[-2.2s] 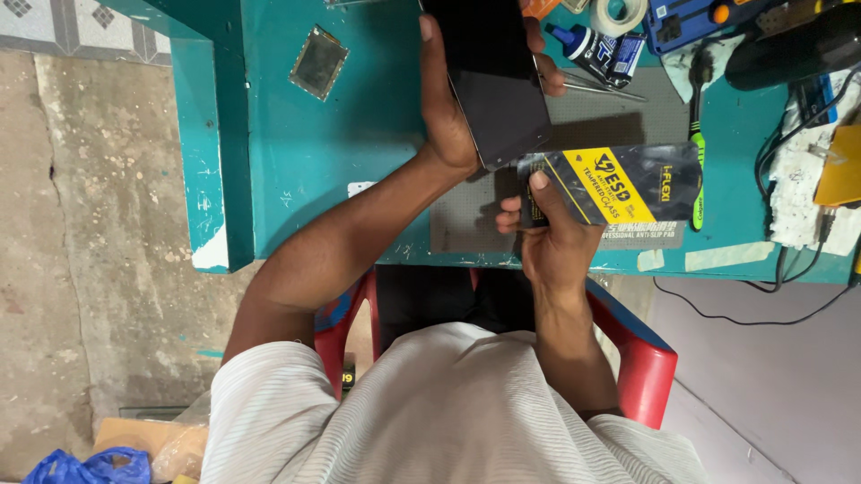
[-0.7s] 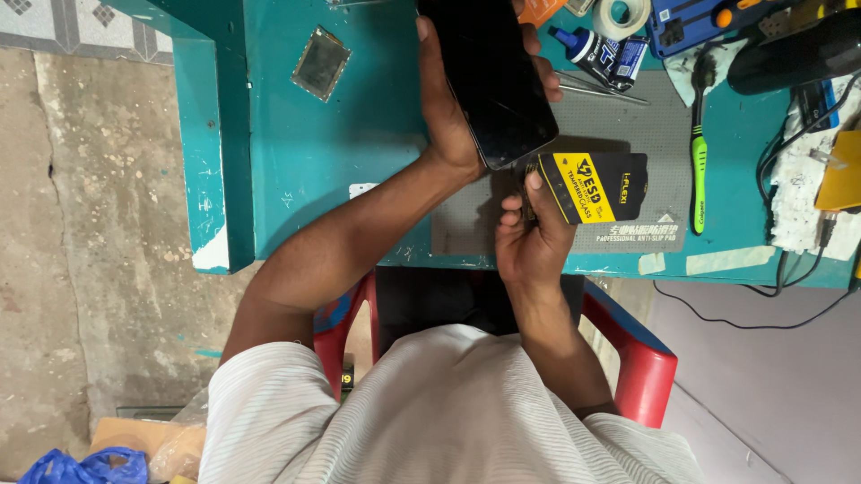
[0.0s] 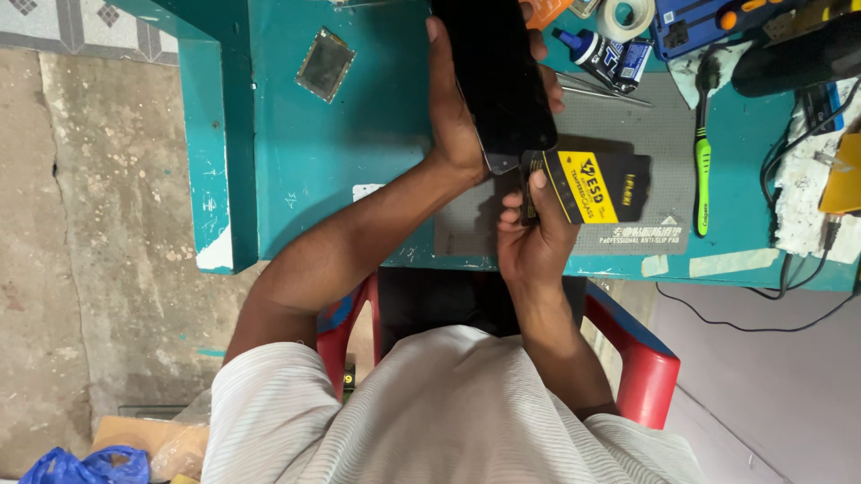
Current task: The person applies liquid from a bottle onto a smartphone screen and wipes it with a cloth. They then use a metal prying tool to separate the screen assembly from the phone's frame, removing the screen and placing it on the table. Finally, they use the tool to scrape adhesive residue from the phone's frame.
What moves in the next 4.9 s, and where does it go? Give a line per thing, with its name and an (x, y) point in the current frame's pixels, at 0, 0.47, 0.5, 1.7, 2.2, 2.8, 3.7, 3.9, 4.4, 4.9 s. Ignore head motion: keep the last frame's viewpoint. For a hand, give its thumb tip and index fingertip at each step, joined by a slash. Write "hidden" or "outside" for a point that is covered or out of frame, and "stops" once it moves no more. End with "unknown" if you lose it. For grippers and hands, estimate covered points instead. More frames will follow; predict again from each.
smartphone body with grey backlight panel: (492, 70) (495, 69) (496, 69) (495, 79) (489, 80) (495, 78) (497, 74) (508, 78) (542, 99) (541, 104)
black phone screen panel: (496, 65) (499, 66) (500, 67) (497, 79) (491, 80) (498, 76) (502, 72) (510, 78) (543, 97) (543, 103)
black and yellow tempered glass card: (589, 187) (599, 200) (600, 200) (606, 193) (597, 190) (594, 190) (607, 189) (628, 175) (685, 164) (686, 166)
left hand: (425, 36)/(531, 22) (423, 31)/(529, 30) (424, 32)/(529, 30) (423, 46)/(538, 50) (410, 42)/(529, 51) (413, 40)/(526, 52) (426, 33)/(531, 36) (436, 26)/(555, 20) (486, 36)/(599, 68) (488, 39)/(598, 75)
right hand: (542, 160)/(536, 157) (536, 177)/(532, 169) (537, 177)/(532, 169) (538, 180)/(537, 173) (538, 174)/(533, 170) (542, 167)/(535, 169) (543, 171)/(541, 166) (567, 162)/(565, 156) (584, 165)/(602, 159) (583, 164)/(593, 162)

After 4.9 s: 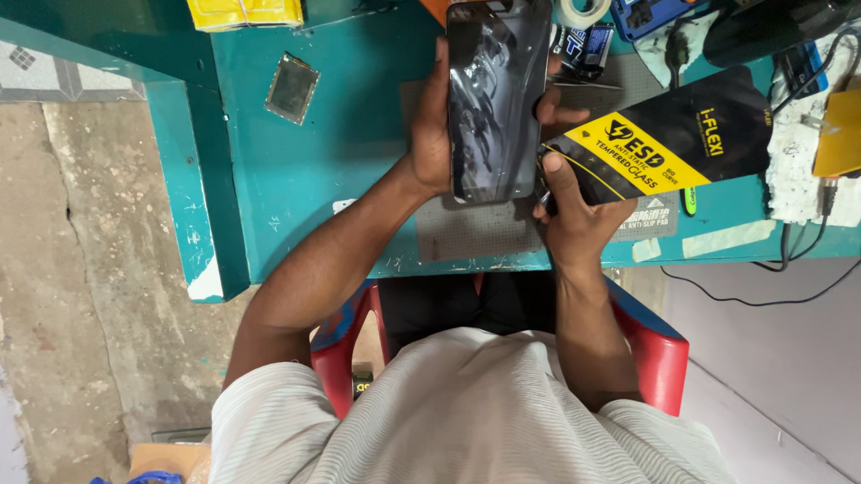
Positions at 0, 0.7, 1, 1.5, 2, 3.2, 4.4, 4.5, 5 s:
black and yellow tempered glass card: (655, 145) (657, 149) (655, 141) (647, 167) (634, 227) (639, 237) (684, 226) (660, 249) (630, 237)
left hand: (434, 44)/(549, 65) (441, 53)/(551, 63) (440, 45)/(541, 60) (447, 44)/(556, 75) (437, 52)/(540, 90) (448, 48)/(540, 92) (439, 39)/(546, 57) (448, 43)/(541, 51) (478, 60)/(512, 49)
right hand: (552, 155)/(562, 151) (555, 153)/(564, 136) (555, 148)/(563, 140) (542, 173)/(568, 154) (539, 184)/(553, 177) (547, 202)/(572, 187) (589, 192)/(619, 182) (572, 191)/(608, 183) (533, 176)/(545, 181)

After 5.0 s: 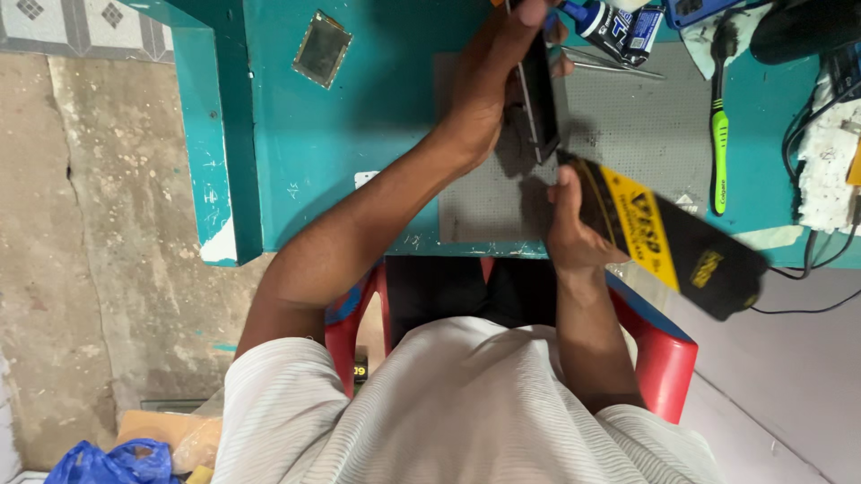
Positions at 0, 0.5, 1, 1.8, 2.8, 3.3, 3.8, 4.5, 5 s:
smartphone body with grey backlight panel: (527, 74) (534, 75) (532, 79) (527, 75) (525, 71) (501, 65) (502, 51) (502, 59) (524, 80)
black phone screen panel: (540, 74) (573, 62) (586, 62) (600, 62) (584, 56) (523, 60) (504, 49) (528, 54) (529, 80)
black and yellow tempered glass card: (659, 234) (712, 209) (727, 209) (737, 210) (708, 218) (698, 221) (671, 146) (676, 127) (689, 140)
left hand: (522, 34)/(554, 28) (540, 46)/(545, 10) (540, 53)/(544, 22) (525, 32)/(522, 64) (518, 44)/(542, 42) outside/(558, 2) outside (454, 12)/outside (466, 24)/(579, 29)
right hand: (563, 164)/(574, 171) (598, 153)/(613, 155) (611, 150)/(624, 155) (623, 149)/(630, 154) (598, 163)/(618, 163) (582, 173)/(607, 171) (571, 158)/(578, 151) (592, 136)/(584, 138) (591, 139)/(591, 140)

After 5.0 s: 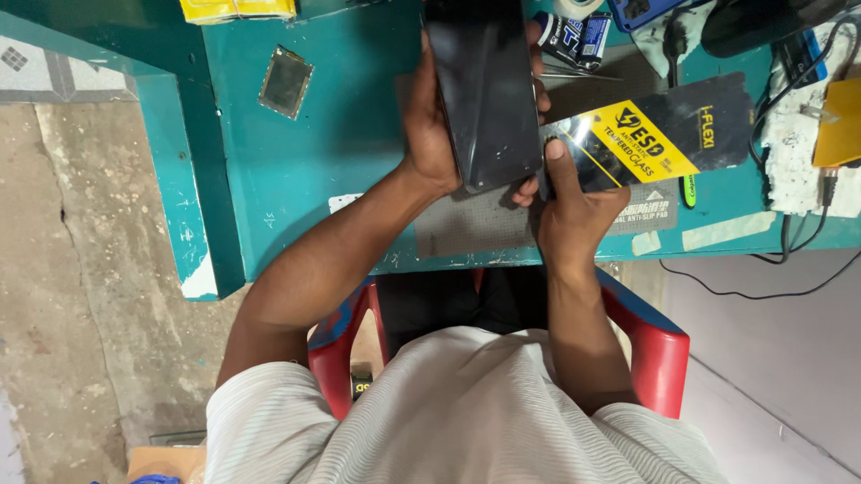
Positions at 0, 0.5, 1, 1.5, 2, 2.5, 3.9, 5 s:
smartphone body with grey backlight panel: (482, 91) (514, 111) (528, 130) (535, 144) (543, 146) (541, 151) (507, 116) (491, 96)
black phone screen panel: (487, 91) (517, 111) (530, 131) (535, 145) (541, 148) (543, 154) (507, 301) (485, 309)
black and yellow tempered glass card: (646, 137) (674, 160) (725, 167) (770, 165) (804, 161) (845, 155) (633, 165) (560, 92)
left hand: (419, 43)/(529, 39) (460, 62)/(548, 63) (485, 76)/(565, 72) (504, 93)/(583, 112) (513, 95)/(587, 126) (513, 91)/(595, 131) (484, 63)/(543, 104) (429, 55)/(536, 44)
right hand: (553, 143)/(554, 144) (562, 151)/(562, 153) (585, 153)/(587, 147) (594, 151)/(591, 131) (606, 149)/(595, 131) (615, 148)/(599, 134) (580, 156)/(577, 184) (508, 338)/(495, 289)

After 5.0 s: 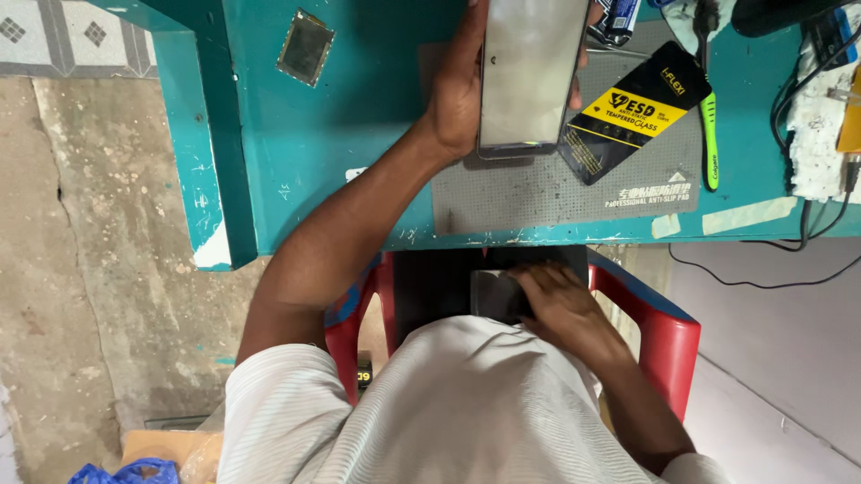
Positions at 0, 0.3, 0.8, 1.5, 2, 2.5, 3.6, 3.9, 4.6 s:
smartphone body with grey backlight panel: (529, 60) (519, 39) outside (507, 1) (527, 2) (514, 27) (543, 28) outside outside
black phone screen panel: (500, 293) (520, 243) (568, 116) (525, 152) (525, 152) (525, 152) (525, 152) (525, 152) (485, 108)
left hand: (469, 13)/(577, 7) outside outside outside outside outside (471, 1)/outside outside outside
right hand: (523, 322)/(512, 272) (582, 370)/(566, 264) (578, 104)/(547, 91) (557, 61)/(553, 76) (566, 49)/(564, 76) (579, 39)/(587, 32) (567, 39)/(579, 36) outside (497, 161)/(480, 54)

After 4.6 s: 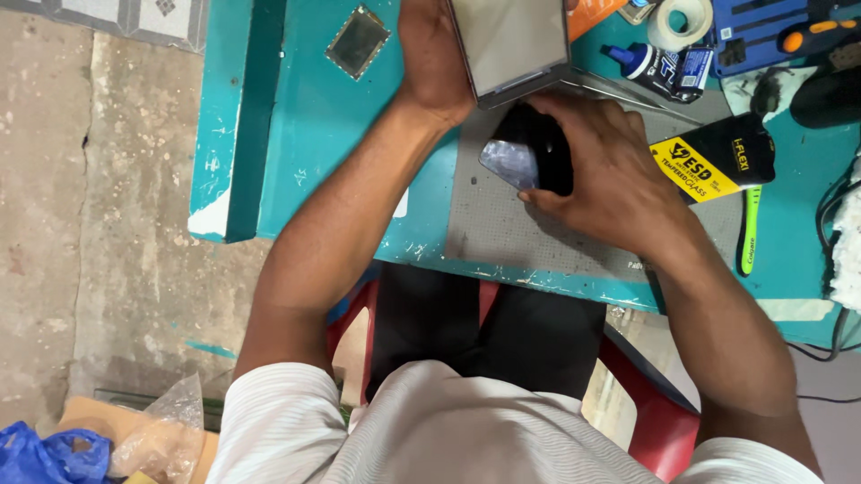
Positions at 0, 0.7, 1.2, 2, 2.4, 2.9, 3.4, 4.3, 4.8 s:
smartphone body with grey backlight panel: (511, 30) (412, 266) (485, 341) (487, 324) (579, 160) (619, 93) (632, 91) (624, 91) (621, 97)
black phone screen panel: (525, 151) (438, 162) (382, 170) stops
black and yellow tempered glass card: (702, 163) (702, 163) (670, 206) (828, 48) (745, 49) stops
left hand: outside (201, 233)/(453, 275) (438, 275)/(532, 331) (435, 272)/(533, 286) (509, 94)/(631, 116) (562, 28)/(634, 47) (582, 25)/(669, 70) (576, 18)/(668, 64) (572, 30)/(665, 92)
right hand: (529, 200)/(535, 95) (410, 222)/(410, 177) (681, 268)/(668, 194) (773, 122)/outside (594, 172)/(606, 181) (671, 132)/(646, 100) (664, 137)/(631, 117) (666, 138)/(629, 120) (664, 151)/(632, 128)

